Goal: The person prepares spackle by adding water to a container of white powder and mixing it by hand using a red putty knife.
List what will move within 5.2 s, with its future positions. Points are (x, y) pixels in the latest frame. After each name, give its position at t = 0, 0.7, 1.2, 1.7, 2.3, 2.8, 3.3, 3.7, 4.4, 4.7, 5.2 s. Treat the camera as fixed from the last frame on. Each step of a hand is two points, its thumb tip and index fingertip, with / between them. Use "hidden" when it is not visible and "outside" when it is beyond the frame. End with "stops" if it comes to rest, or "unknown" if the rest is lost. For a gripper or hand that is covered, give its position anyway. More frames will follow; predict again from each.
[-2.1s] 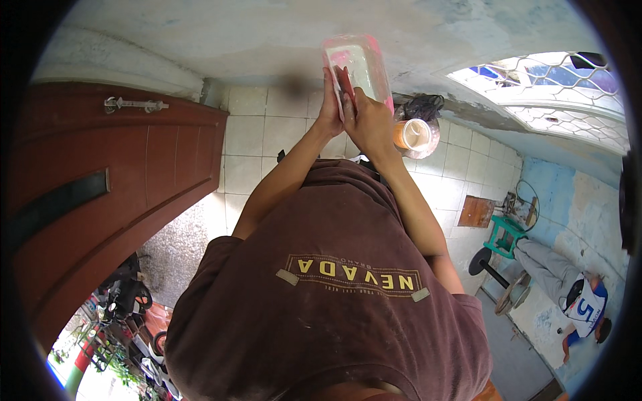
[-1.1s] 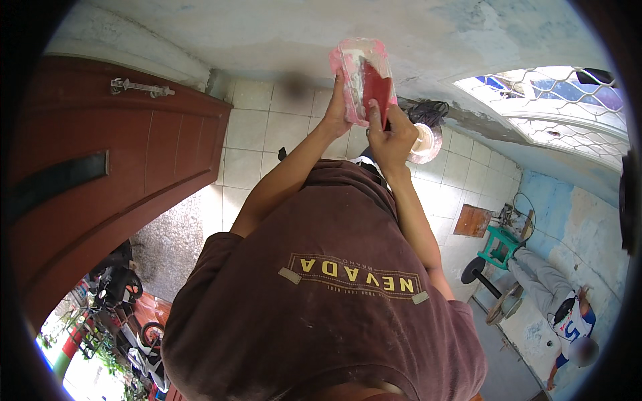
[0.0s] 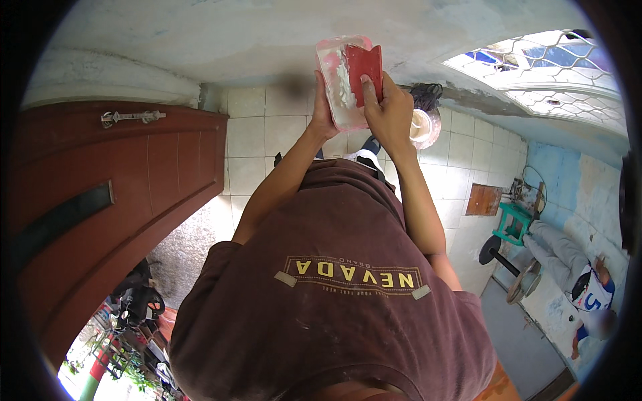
pink translucent plastic container: (346, 83) (345, 72) (343, 67) (344, 69) (343, 74) (342, 72) (348, 78) (344, 77) (332, 78) (345, 86) (352, 94)
red putty knife: (363, 71) (355, 66) (368, 63) (371, 64) (362, 78) (356, 73) (349, 71) (349, 78) (358, 71) (354, 77) (362, 86)
left hand: (314, 71)/(355, 65) (312, 63)/(356, 56) (312, 58)/(353, 51) (310, 60)/(356, 52) (316, 65)/(354, 59) (310, 63)/(348, 55) (313, 67)/(354, 64) (307, 69)/(348, 62) (302, 75)/(347, 65) (318, 78)/(354, 71) (322, 83)/(354, 76)
right hand: (364, 80)/(368, 79) (360, 76)/(369, 77) (369, 75)/(378, 79) (370, 69)/(375, 71) (360, 83)/(369, 92) (362, 90)/(363, 81) (353, 85)/(357, 81) (353, 89)/(360, 93) (359, 83)/(367, 87) (356, 88)/(365, 92) (362, 97)/(369, 102)

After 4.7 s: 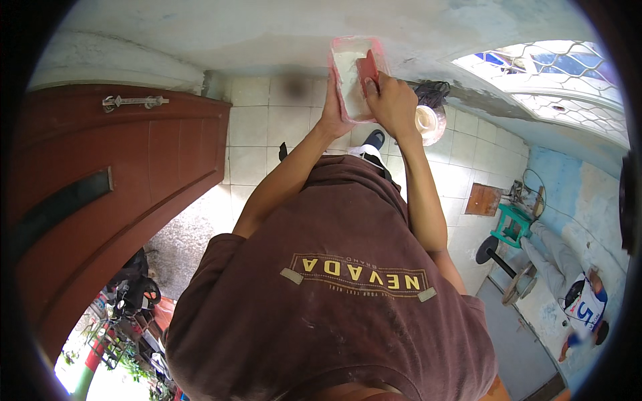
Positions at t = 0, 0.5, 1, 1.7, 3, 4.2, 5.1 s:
pink translucent plastic container: (357, 78) (364, 87) (361, 92) (354, 90) (355, 77) (361, 102) (355, 87)
red putty knife: (367, 70) (375, 79) (369, 85) (365, 89) (365, 76) (412, 59) (401, 66)
left hand: (331, 68)/(366, 64) (334, 74)/(367, 69) (329, 75)/(365, 70) (320, 71)/(362, 67) (321, 58)/(355, 55) (333, 64)/(366, 69) (324, 59)/(357, 59)
right hand: (369, 81)/(377, 86) (375, 90)/(381, 95) (371, 97)/(380, 102) (364, 97)/(374, 94) (375, 83)/(379, 82) (430, 57)/(421, 59) (420, 66)/(415, 65)

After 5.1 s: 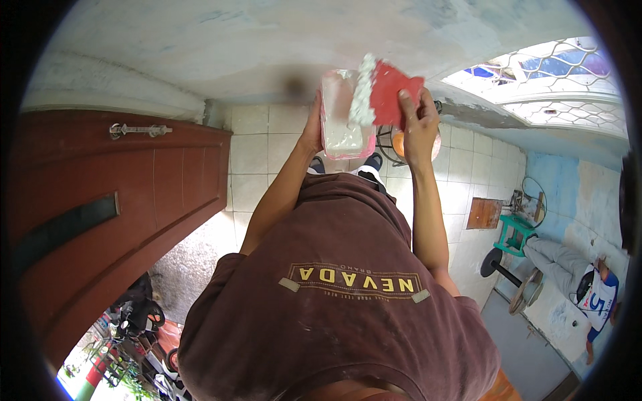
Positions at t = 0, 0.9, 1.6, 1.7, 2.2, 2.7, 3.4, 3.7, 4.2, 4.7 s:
pink translucent plastic container: (347, 115) (348, 117) (352, 118) (351, 117) (350, 122) (351, 124) (349, 124) (349, 125) (348, 129) (350, 134)
red putty knife: (387, 93) (372, 106) (374, 103) (374, 103) (373, 110) (376, 109) (376, 105) (377, 101) (379, 90) (392, 70)
left hand: (316, 90)/(348, 88) (316, 92)/(348, 92) (317, 92)/(353, 90) (318, 91)/(354, 90) (318, 94)/(351, 95) (320, 96)/(352, 97) (321, 98)/(349, 98) (320, 98)/(348, 98) (322, 100)/(347, 101) (325, 107)/(349, 108)
right hand: (405, 92)/(401, 91) (391, 106)/(384, 117) (394, 100)/(386, 108) (392, 102)/(386, 111) (391, 107)/(388, 118) (396, 106)/(391, 112) (395, 104)/(389, 103) (396, 101)/(390, 99) (399, 90)/(393, 93) (413, 76)/(404, 77)

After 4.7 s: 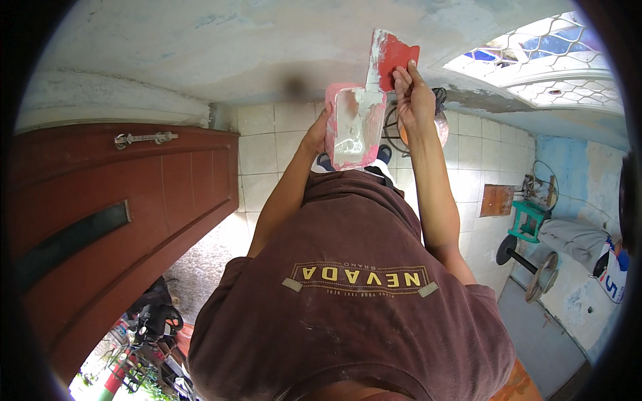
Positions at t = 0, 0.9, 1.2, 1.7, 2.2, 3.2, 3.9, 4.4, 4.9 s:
pink translucent plastic container: (355, 126) (378, 97) (402, 94) (425, 96) (435, 108) (432, 102) (437, 107) (438, 102) (435, 100)
red putty knife: (391, 59) (432, 85) (450, 75) (456, 77) (471, 84) (467, 102) (471, 90) (463, 93) (454, 95)
left hand: (328, 101)/(352, 101) (347, 78)/(376, 73) (374, 77)/(394, 73) (402, 75)/(420, 74) (412, 87)/(428, 82) (415, 89)/(431, 83) (413, 91)/(434, 86) (411, 87)/(434, 79) (412, 87)/(430, 78)
right hand: (412, 64)/(404, 65) (440, 101)/(443, 93) (454, 91)/(457, 97) (462, 96)/(464, 90) (477, 101)/(478, 95) (473, 108)/(473, 101) (474, 95)/(473, 92) (469, 96)/(468, 94) (458, 103)/(452, 91)

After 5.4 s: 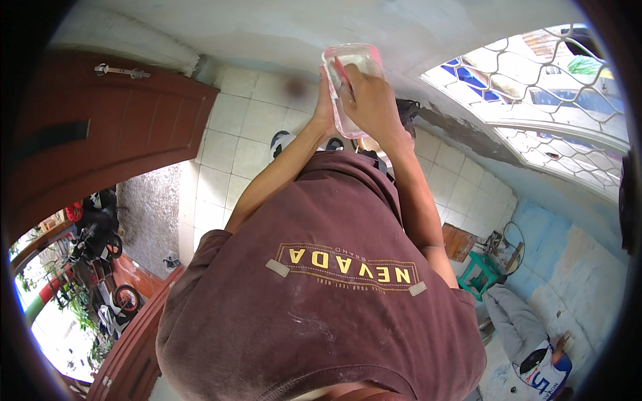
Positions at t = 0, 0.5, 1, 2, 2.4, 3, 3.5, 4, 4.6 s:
pink translucent plastic container: (354, 86) (310, 74) (284, 66) (256, 75) (268, 77) (264, 71) (288, 60) (332, 96) (330, 120)
red putty knife: (343, 79) (311, 68) (277, 72) (251, 67) (244, 68) (235, 72) (271, 51) (330, 105) (322, 124)
left hand: (315, 67)/(359, 67) (269, 57)/(316, 48) (242, 51)/(291, 44) (232, 61)/(276, 55) (241, 61)/(279, 59) (232, 58)/(276, 59) (257, 44)/(301, 45) (307, 76)/(334, 83) (320, 105)/(341, 110)
right hand: (346, 83)/(352, 77) (316, 67)/(324, 63) (273, 56)/(282, 49) (250, 72)/(260, 68) (243, 76)/(254, 71) (234, 78)/(243, 73) (268, 60)/(278, 59) (373, 104)/(381, 96) (368, 146)/(371, 146)

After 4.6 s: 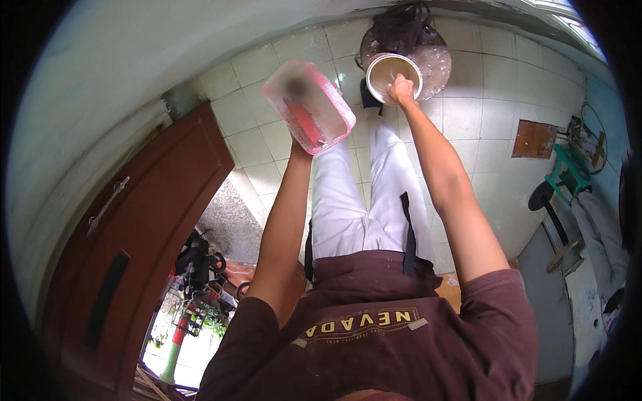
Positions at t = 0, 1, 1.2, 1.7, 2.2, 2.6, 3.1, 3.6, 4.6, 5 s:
pink translucent plastic container: (309, 106) (352, 65) (360, 65) (365, 67) (319, 78) (300, 121) (209, 169) (164, 190) (166, 171) (161, 173)
red putty knife: (302, 119) (353, 77) (361, 77) (364, 78) (314, 95) (302, 137) (190, 233) (148, 238) (145, 194) (135, 202)
small clear plastic cup: (394, 83) (396, 100) (395, 95) (395, 91) (394, 81) hidden hidden hidden hidden hidden
left hand: (283, 99)/(317, 80) (321, 60)/(345, 53) (325, 56)/(353, 50) (330, 55)/(355, 49) (295, 71)/(324, 57) (260, 122)/(302, 94) (158, 191)/(188, 128) (134, 200)/(140, 149) (138, 176)/(153, 143) (134, 177)/(147, 145)
right hand: (390, 83)/(394, 79) (398, 120)/(410, 108) (398, 115)/(406, 102) (400, 112)/(405, 99) (395, 96)/(401, 88) (364, 120)/(364, 105) (208, 250)/(202, 232) (166, 250)/(156, 244) (161, 209)/(157, 197) (150, 216)/(150, 206)

